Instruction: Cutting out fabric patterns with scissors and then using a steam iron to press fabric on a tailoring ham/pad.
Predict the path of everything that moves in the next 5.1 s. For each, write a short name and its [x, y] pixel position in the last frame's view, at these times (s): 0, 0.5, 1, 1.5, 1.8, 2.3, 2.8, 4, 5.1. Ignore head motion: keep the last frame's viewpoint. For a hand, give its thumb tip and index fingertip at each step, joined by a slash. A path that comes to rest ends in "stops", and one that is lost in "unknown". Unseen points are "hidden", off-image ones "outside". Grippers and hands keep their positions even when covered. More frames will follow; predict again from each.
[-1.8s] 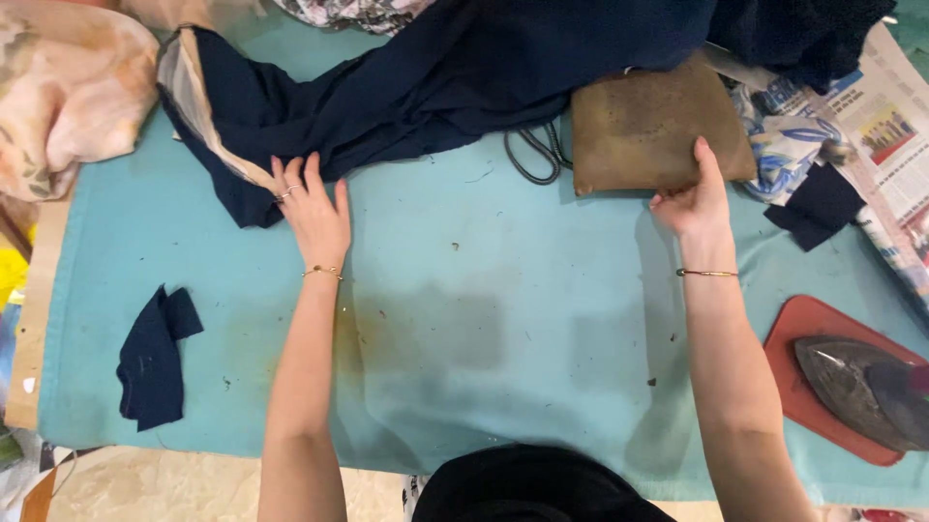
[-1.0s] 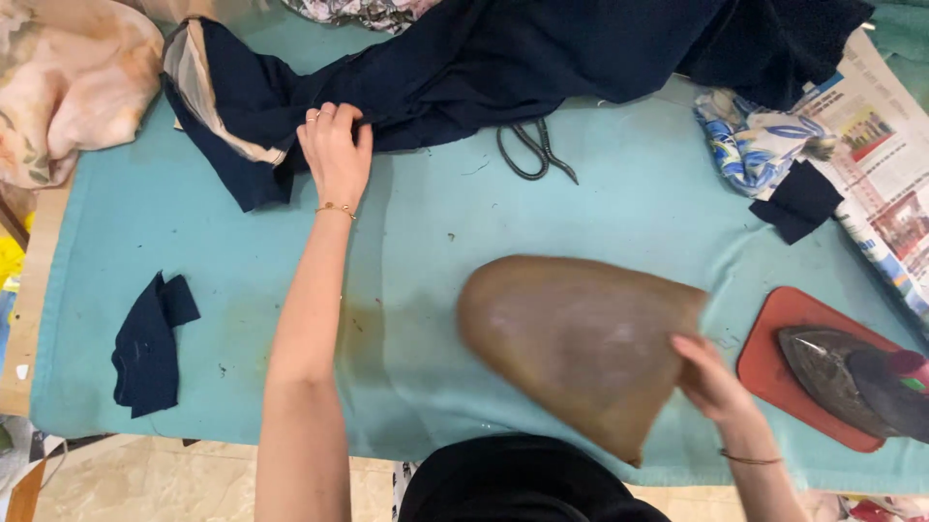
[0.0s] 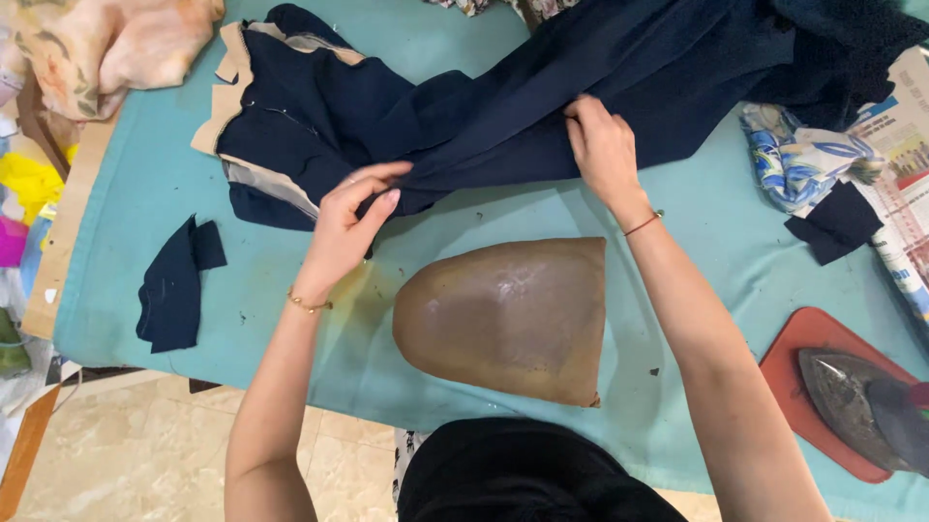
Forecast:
navy garment with beige trim: [508, 109] [522, 179] [512, 184] [513, 178] [514, 180] [515, 186] [503, 187] [477, 181] [477, 181]
left hand: [397, 196]/[397, 190] [418, 293]/[433, 270] [471, 325]/[475, 285] [482, 316]/[490, 264] [511, 332]/[504, 268] [525, 345]/[534, 289] [474, 347]/[461, 298] [476, 331]/[466, 286] [506, 354]/[509, 297]
right hand: [571, 121]/[572, 113] [647, 300]/[655, 292] [616, 307]/[617, 285] [600, 288]/[594, 250] [582, 314]/[585, 270] [592, 314]/[592, 276] [555, 348]/[555, 296] [490, 341]/[508, 296] [512, 351]/[525, 320]

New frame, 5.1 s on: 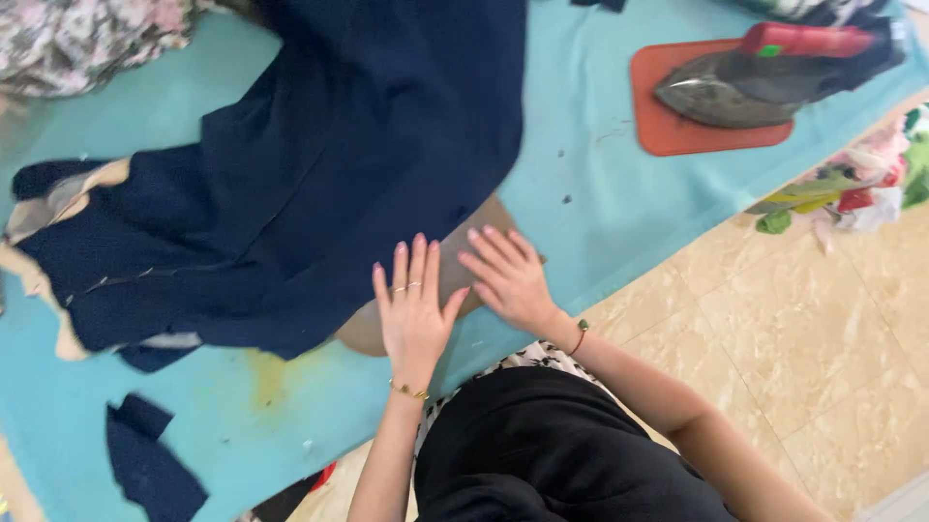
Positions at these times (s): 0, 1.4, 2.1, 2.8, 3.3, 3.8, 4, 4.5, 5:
steam iron with red handle and blue hose: [762, 80] [599, 156] [437, 223] [384, 245] [404, 269] [389, 244] [388, 240] [389, 246] [429, 262]
left hand: [468, 288]/[432, 243] [490, 253]/[448, 227] [426, 299]/[382, 289] [412, 301]/[378, 287] [399, 309]/[377, 296] [409, 309]/[381, 285] [408, 310]/[382, 289] [408, 294]/[349, 268] [428, 255]/[373, 209]
right hand: [475, 283]/[463, 251] [588, 135]/[573, 84] [423, 231]/[426, 182] [350, 245]/[368, 197] [384, 272]/[395, 223] [350, 219]/[373, 182] [348, 214]/[370, 179] [352, 236]/[349, 176] [340, 246]/[333, 173]

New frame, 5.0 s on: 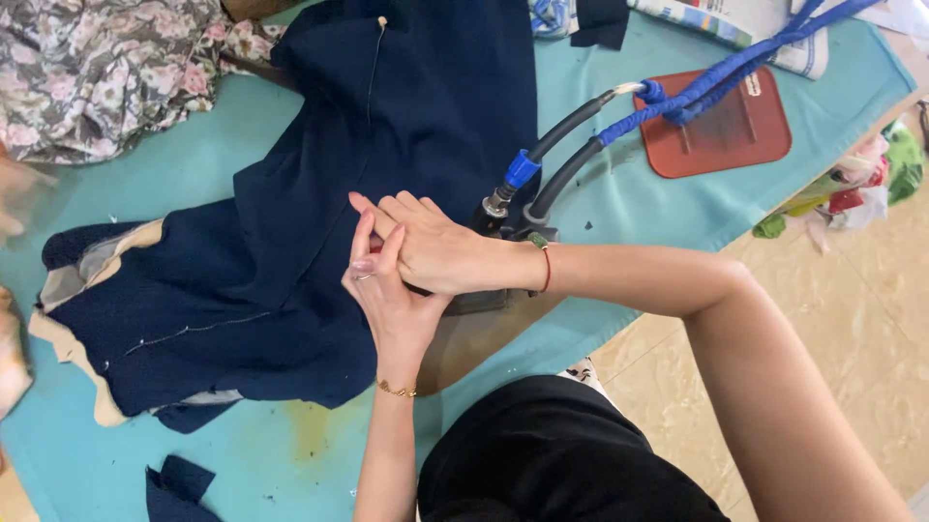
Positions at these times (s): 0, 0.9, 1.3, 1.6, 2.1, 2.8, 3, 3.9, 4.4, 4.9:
steam iron with red handle and blue hose: [464, 276] [460, 269] [457, 274] [458, 272] [454, 271] [457, 267] [451, 262] [431, 247] [436, 250] [423, 252]
left hand: [454, 270]/[400, 228] [469, 277]/[416, 246] [464, 281]/[412, 251] [464, 279]/[411, 248] [462, 279]/[410, 248] [462, 271]/[410, 243] [463, 268]/[410, 239] [394, 330]/[377, 311] [339, 350]/[340, 343] [384, 333]/[352, 310]
right hand: [369, 267]/[357, 196] [613, 96]/[628, 86] outside [492, 56]/[480, 0] [719, 71]/[722, 62] [458, 79]/[443, 47] [533, 47]/[533, 32] [426, 271]/[385, 228] [417, 276]/[394, 229] [399, 274]/[386, 220]

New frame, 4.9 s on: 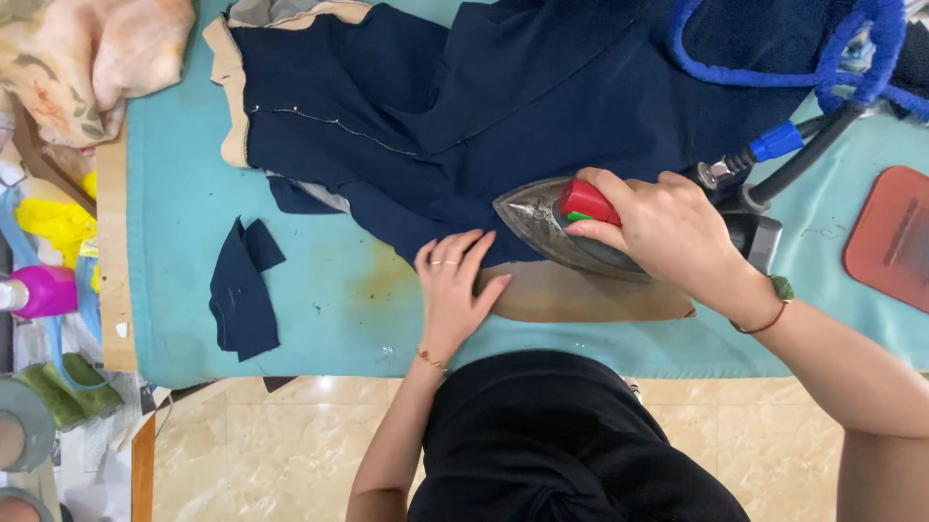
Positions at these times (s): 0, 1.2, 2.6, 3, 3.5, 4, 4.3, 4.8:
navy garment with beige trim: [523, 123] [523, 123] [523, 123] [523, 123] [523, 123] [523, 123] [523, 123] [559, 144]
steam iron with red handle and blue hose: [610, 228] [636, 241] [684, 258] [773, 281] outside outside stops
left hand: [501, 275]/[488, 237] [521, 258]/[512, 202] [522, 264]/[482, 233] [583, 258]/[567, 214] [585, 259]/[577, 223] [543, 258]/[544, 232] [453, 264]/[454, 235] [493, 305]/[498, 292]
right hand: [572, 234]/[593, 176] [616, 267]/[640, 216] [610, 247]/[598, 215] [699, 280]/[675, 243] [892, 247]/[900, 209] [771, 238]/[787, 184] [694, 198]/[689, 177] [749, 186]/[746, 176]

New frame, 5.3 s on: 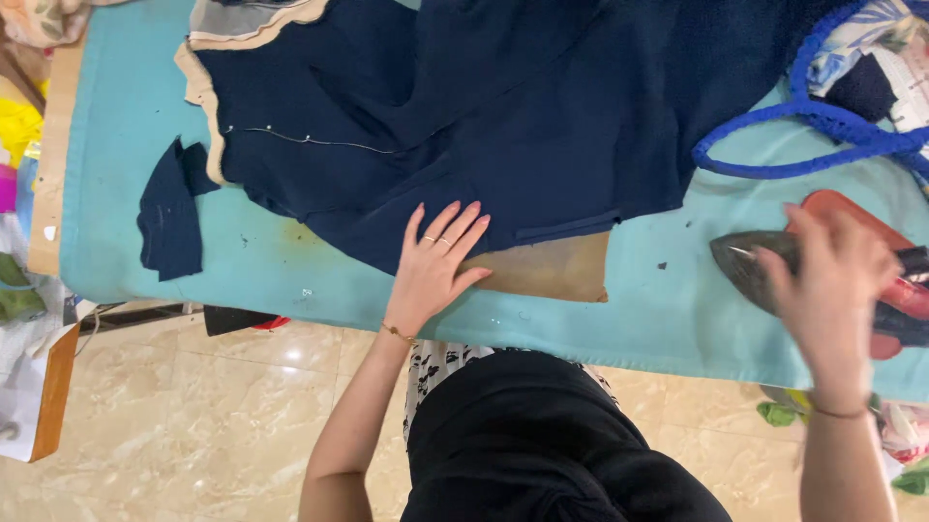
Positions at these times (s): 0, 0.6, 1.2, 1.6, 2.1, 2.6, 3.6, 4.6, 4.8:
steam iron with red handle and blue hose: [820, 278] [811, 279] [549, 188] [480, 171] [487, 186] [494, 200] [505, 228] [534, 208] [527, 207]
left hand: [490, 273]/[483, 218] [464, 259]/[475, 227] [467, 250]/[478, 226] [477, 261]/[485, 234] [496, 273]/[486, 240] [467, 278]/[466, 264] [441, 233]/[432, 233] [523, 325]/[520, 322] [528, 340]/[525, 338]
right hand: [754, 266]/[790, 231] [796, 293]/[828, 267] [547, 171]/[545, 104] [440, 158]/[454, 115] [475, 195]/[491, 152] [497, 220]/[510, 181] [505, 233]/[534, 187] [520, 228]/[529, 188] [537, 230]/[533, 189]

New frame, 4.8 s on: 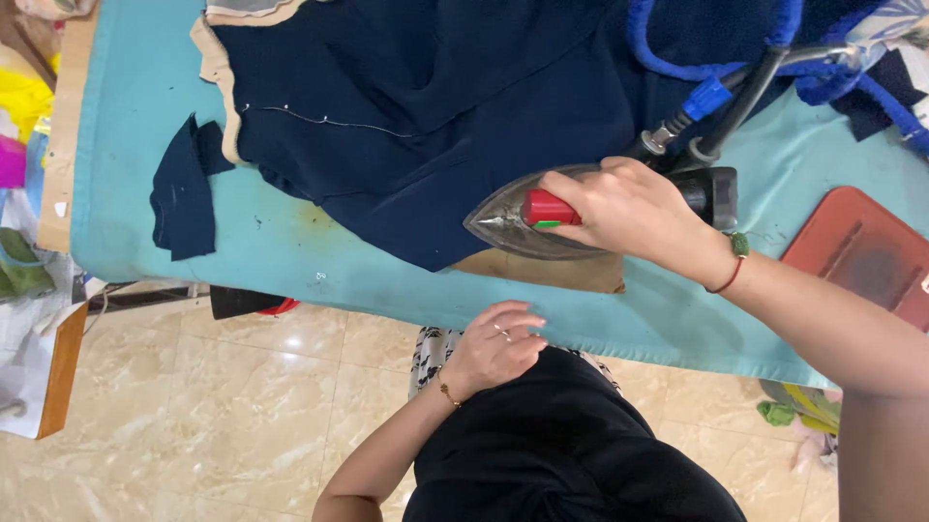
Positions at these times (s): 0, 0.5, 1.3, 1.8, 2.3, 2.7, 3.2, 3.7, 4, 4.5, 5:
navy garment with beige trim: [493, 109] [493, 109] [493, 109] [493, 109] [503, 115] [495, 110] [490, 111] [428, 148] stops
steam iron with red handle and blue hose: [569, 212] [574, 215] [575, 218] [568, 218] [566, 220] [566, 220] [561, 227] [544, 222] [527, 229] [531, 247] [501, 201]
left hand: [542, 343]/[541, 341] [506, 285]/[487, 266] [477, 293]/[473, 295] [443, 223]/[442, 211] [454, 112]/[448, 112] [470, 136]/[454, 120] [471, 125]/[453, 126] [440, 269]/[433, 263] [470, 279]/[466, 270] [410, 289]/[405, 279] [454, 276]/[446, 261]
right hand: [557, 232]/[557, 191] [559, 230]/[563, 196] [552, 230]/[557, 194] [540, 224]/[554, 191] [542, 226]/[556, 190] [542, 229]/[550, 191] [535, 215]/[548, 192] [521, 211]/[534, 186] [503, 224]/[512, 193] [516, 256]/[516, 223] [475, 203]/[488, 171]

